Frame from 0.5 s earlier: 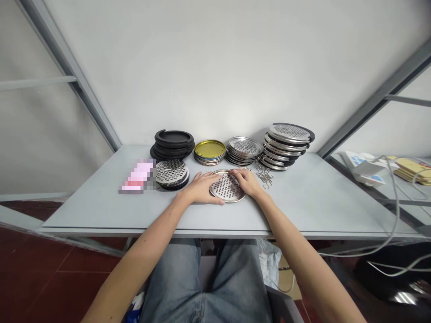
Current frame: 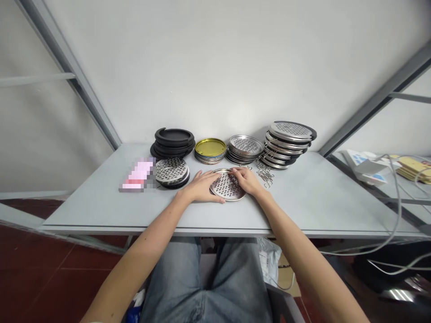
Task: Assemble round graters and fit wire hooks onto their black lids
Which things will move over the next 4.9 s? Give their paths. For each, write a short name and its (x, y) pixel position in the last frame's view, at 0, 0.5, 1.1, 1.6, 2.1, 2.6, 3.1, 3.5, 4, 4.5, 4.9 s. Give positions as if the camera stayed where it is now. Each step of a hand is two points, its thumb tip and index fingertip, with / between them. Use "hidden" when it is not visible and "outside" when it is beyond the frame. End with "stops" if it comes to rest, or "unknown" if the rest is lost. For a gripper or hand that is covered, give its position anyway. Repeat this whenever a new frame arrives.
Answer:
left hand: (224, 204)/(225, 175) (224, 203)/(224, 174) (224, 201)/(223, 171) (224, 197)/(220, 166) (224, 197)/(217, 165) (223, 197)/(217, 166) (223, 196)/(217, 166) (224, 195)/(217, 166) (224, 195)/(218, 167) (224, 195)/(218, 171) (223, 195)/(216, 171)
right hand: (233, 170)/(227, 176) (236, 167)/(229, 173) (241, 164)/(235, 166) (236, 169)/(232, 169) (233, 171)/(231, 171) (233, 171)/(231, 172) (234, 171)/(231, 172) (243, 163)/(239, 160) (246, 152)/(245, 151) (250, 151)/(246, 150) (258, 146)/(254, 145)

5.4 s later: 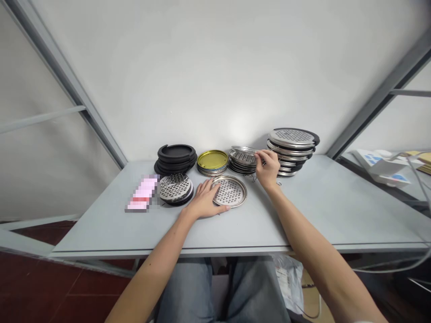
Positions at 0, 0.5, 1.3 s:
right hand: (258, 155)/(254, 154) (264, 150)/(260, 149) (245, 164)/(244, 161)

